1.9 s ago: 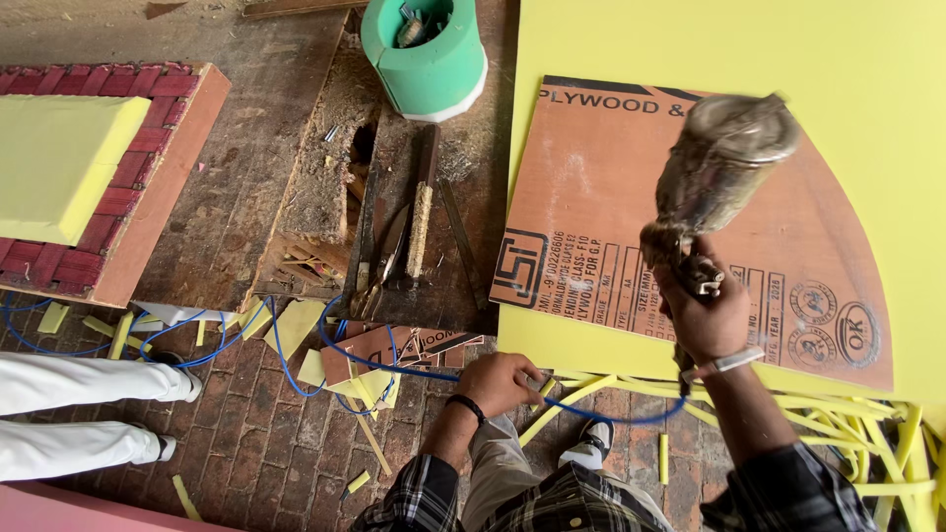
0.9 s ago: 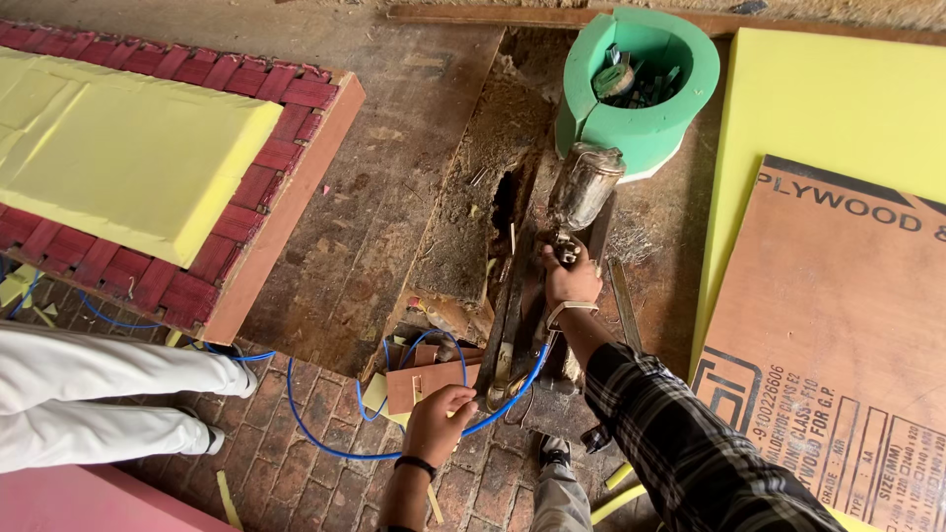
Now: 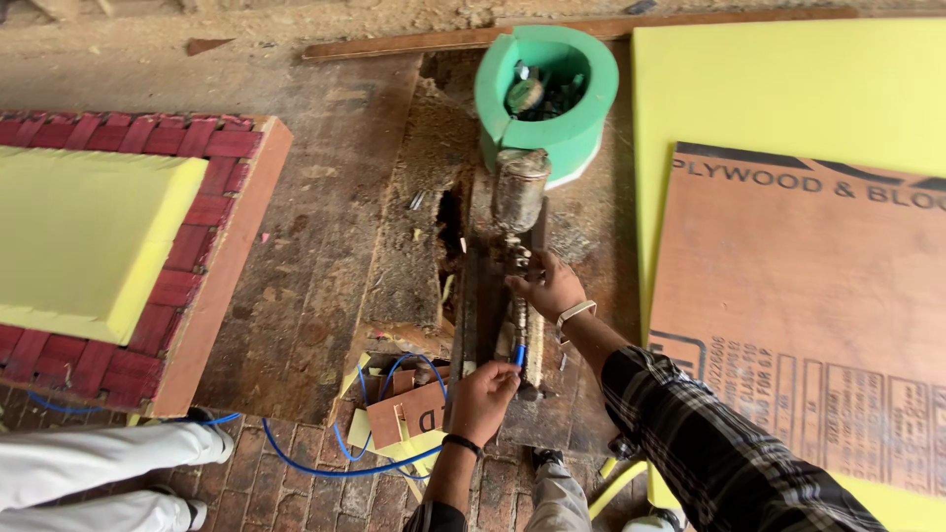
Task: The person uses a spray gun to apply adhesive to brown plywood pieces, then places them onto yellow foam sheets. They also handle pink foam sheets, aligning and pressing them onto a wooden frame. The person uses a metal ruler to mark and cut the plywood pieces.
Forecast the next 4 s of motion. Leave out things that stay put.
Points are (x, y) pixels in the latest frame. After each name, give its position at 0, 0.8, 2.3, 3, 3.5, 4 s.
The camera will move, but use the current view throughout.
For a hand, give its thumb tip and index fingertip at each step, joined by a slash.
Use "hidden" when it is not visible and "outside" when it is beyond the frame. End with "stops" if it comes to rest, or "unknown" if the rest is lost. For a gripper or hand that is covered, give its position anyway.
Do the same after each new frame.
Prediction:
metal spray gun: (519, 222) (523, 189) stops
blue air hose: (406, 461) (448, 407) stops
large curved plywood panel printed PLYWOOD & BLOCK: (813, 318) (758, 302) (861, 252) (800, 297) (777, 314) (777, 311)
left hand: (517, 377)/(517, 368) (600, 340)/(605, 347) (722, 232)/(701, 225) (645, 319)/(633, 279) (610, 286)/(617, 254) (611, 299)/(611, 263)
right hand: (507, 281)/(535, 251) (753, 445)/(755, 434) outside outside unknown

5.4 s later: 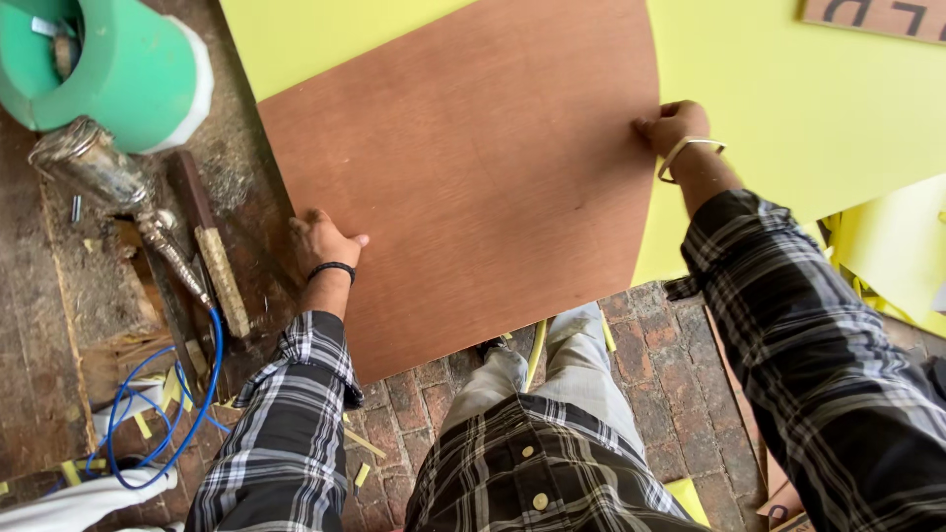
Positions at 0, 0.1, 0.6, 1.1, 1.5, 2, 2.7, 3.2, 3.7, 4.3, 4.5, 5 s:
large curved plywood panel printed PLYWOOD & BLOCK: (466, 185) (467, 169) (426, 163) (486, 128) stops
tapered plywood offcut printed BOARD: hidden hidden hidden hidden outside outside outside outside outside outside (832, 184) (727, 56)
curved plywood offcut with green 100% logo: hidden hidden hidden hidden (856, 487) (856, 487) (856, 487) (897, 470) (880, 429) (604, 171) (447, 141) (405, 152)
left hand: (364, 237)/(316, 205) (363, 228)/(347, 191) (579, 144)/(575, 60) (547, 133)/(551, 42) (631, 90)/(644, 24) (794, 441)/(804, 435) (838, 410)/(857, 405) (904, 425)/(913, 419) (862, 375)/(855, 360) (555, 208)/(551, 209) (417, 193)/(422, 203) (662, 183)/(654, 175)
right hand: (638, 121)/(653, 119) (626, 124)/(648, 123) (594, 152)/(611, 103) (600, 148)/(617, 102) (737, 384)/(739, 375) (690, 517)/(688, 512) (777, 494)/(775, 487) (843, 513)/(839, 509) outside/(814, 531) (834, 374)/(833, 362) (787, 289)/(794, 280) (669, 188)/(678, 175)

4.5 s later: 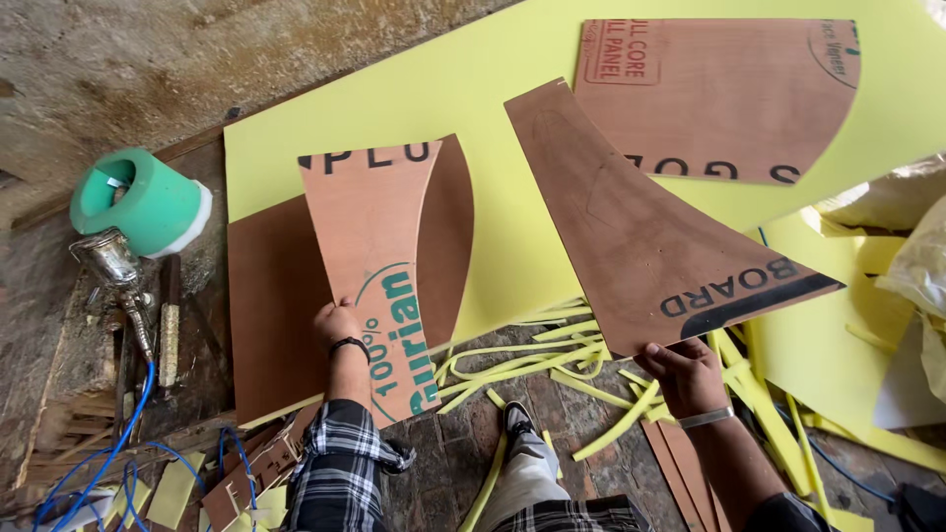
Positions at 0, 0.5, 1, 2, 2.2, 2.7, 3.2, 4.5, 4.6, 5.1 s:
metal spray gun: (121, 278) (121, 278) (121, 278) (121, 278) (121, 278) (121, 278) (121, 278) (216, 191) (272, 165) (461, 88)
blue air hose: (118, 443) (118, 443) (118, 443) (118, 443) (118, 443) (118, 443) (118, 443) (118, 443) (118, 443) (437, 374)
tapered plywood offcut printed BOARD: (636, 244) (551, 183) (559, 161) (526, 233) (524, 224) (462, 197) (474, 183) stops
curved plywood offcut with green 100% logo: (372, 259) (351, 225) stops
left hand: (345, 299)/(350, 308) (500, 245)/(494, 241) (643, 190)/(639, 177) (490, 331)/(492, 334) (488, 316)/(488, 323) (505, 247)/(502, 255) (383, 316)/(376, 313) (327, 266)/(319, 266) (382, 254)/(369, 243) (503, 334)/(496, 333)
right hand: (657, 347)/(660, 338) (543, 275)/(548, 266) (550, 288)/(594, 279) (581, 234)/(578, 226) (576, 222)/(574, 213) (522, 181)/(505, 206) (471, 195)/(474, 185) (322, 270)/(336, 229) (350, 254)/(361, 214) (494, 156)/(499, 158)

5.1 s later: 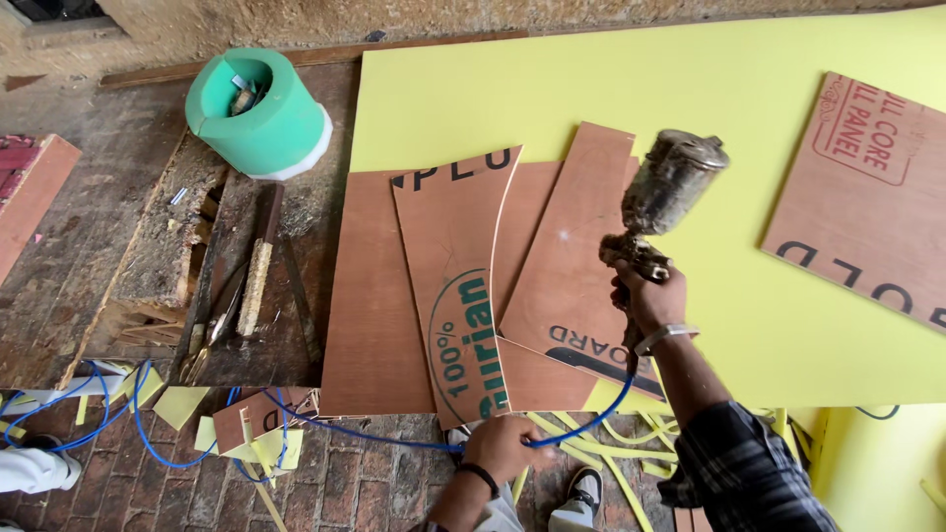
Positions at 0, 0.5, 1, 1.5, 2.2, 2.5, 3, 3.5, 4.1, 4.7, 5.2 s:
metal spray gun: (658, 214) (737, 189) (705, 356) (666, 283) (704, 198) (515, 227) (275, 197) (257, 199) (267, 182) stops
blue air hose: (451, 446) (463, 463) (455, 470) (451, 481) (419, 494) (338, 485) (226, 478) (245, 413) stops
tapered plywood offcut printed BOARD: (579, 266) (579, 266) (579, 266) (579, 266) (579, 266) (579, 266) (579, 266) (579, 266) (579, 266) (557, 272) (565, 282)
left hand: (550, 457)/(539, 448) (528, 442)/(519, 437) (517, 497)/(513, 488) (501, 491)/(493, 483) (485, 471)/(481, 467) (393, 479)/(390, 468) (283, 465)/(277, 457) (336, 480)/(338, 474) (422, 363)/(420, 360) (590, 432)/(582, 424) (617, 417)/(614, 414)
right hand: (622, 262)/(625, 262) (674, 233)/(694, 214) (665, 403)/(674, 379) (633, 337)/(639, 316) (651, 256)/(668, 233) (502, 279)/(503, 266) (279, 240)/(293, 225) (271, 248)/(290, 235) (492, 295)/(498, 291) (621, 429)/(619, 412) (632, 435)/(612, 411)

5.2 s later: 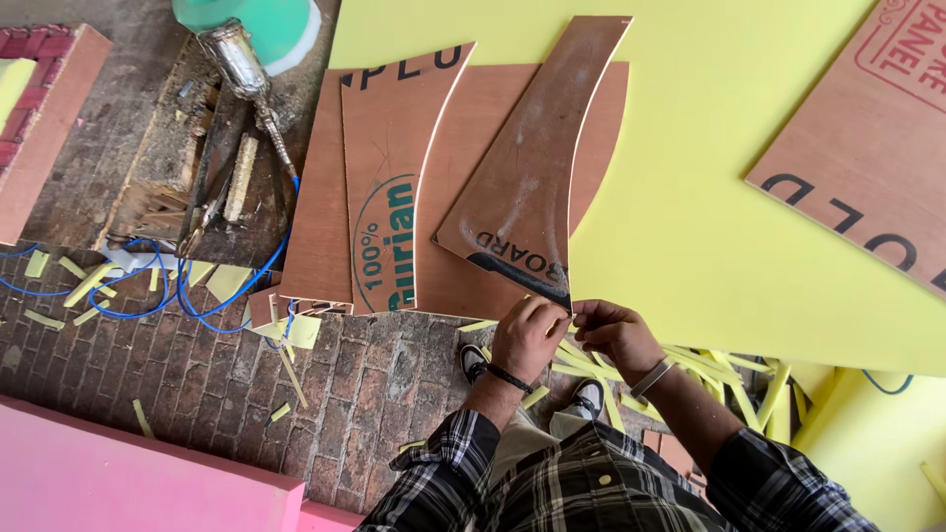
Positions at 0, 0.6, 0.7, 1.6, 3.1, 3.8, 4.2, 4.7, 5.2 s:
tapered plywood offcut printed BOARD: (529, 177) (573, 185) (568, 178) (647, 185) (632, 183) (649, 161) (649, 146) (669, 184) (669, 184)
left hand: (565, 319)/(560, 315) (613, 307)/(598, 308) (611, 302)/(598, 299) (521, 297)/(523, 297) (611, 259)/(605, 214) (621, 248)/(621, 208) (613, 245)/(614, 201) (625, 234)/(621, 190) (633, 268)/(629, 218)
right hand: (591, 340)/(574, 316) (529, 199)/(520, 195) (527, 203)/(519, 201) (708, 191)/(709, 197) (668, 192)/(683, 199) (677, 202)/(680, 201) (695, 249)/(703, 240) (744, 306)/(739, 293) outside

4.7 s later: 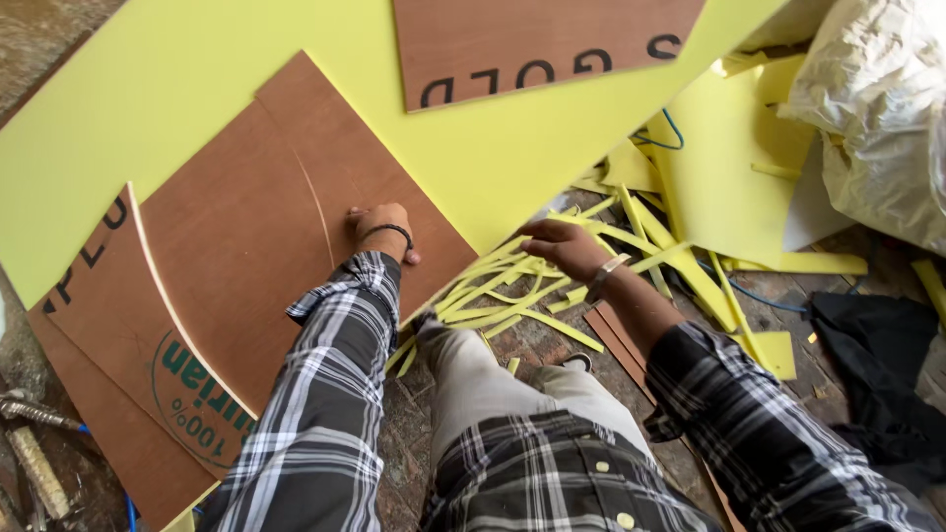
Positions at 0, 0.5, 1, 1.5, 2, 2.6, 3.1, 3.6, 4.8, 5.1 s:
metal spray gun: (22, 409) (22, 409) (22, 409) (22, 409) (22, 409) (22, 409) (22, 409) (22, 409) (37, 424) (17, 430)
curved plywood panel printed GOLD: (540, 47) (540, 47) (540, 47) (540, 47) (540, 47) (540, 47) outside outside (286, 232) (286, 232)
left hand: (413, 260)/(384, 227) (434, 285)/(401, 249) (420, 295)/(391, 260) (415, 287)/(384, 257) (408, 290)/(377, 262) (412, 319)/(384, 289) (403, 299)/(371, 264) (452, 318)/(440, 306) (164, 408)/(167, 421) (156, 433)/(164, 439)
right hand: (527, 245)/(524, 231) (833, 288)/(819, 277) (790, 382)/(774, 368) (780, 318)/(765, 306) (787, 303)/(770, 295) (577, 107)/(578, 123) (590, 87)/(590, 134) (604, 15)/(595, 18) (446, 327)/(450, 334) (313, 370)/(324, 362)

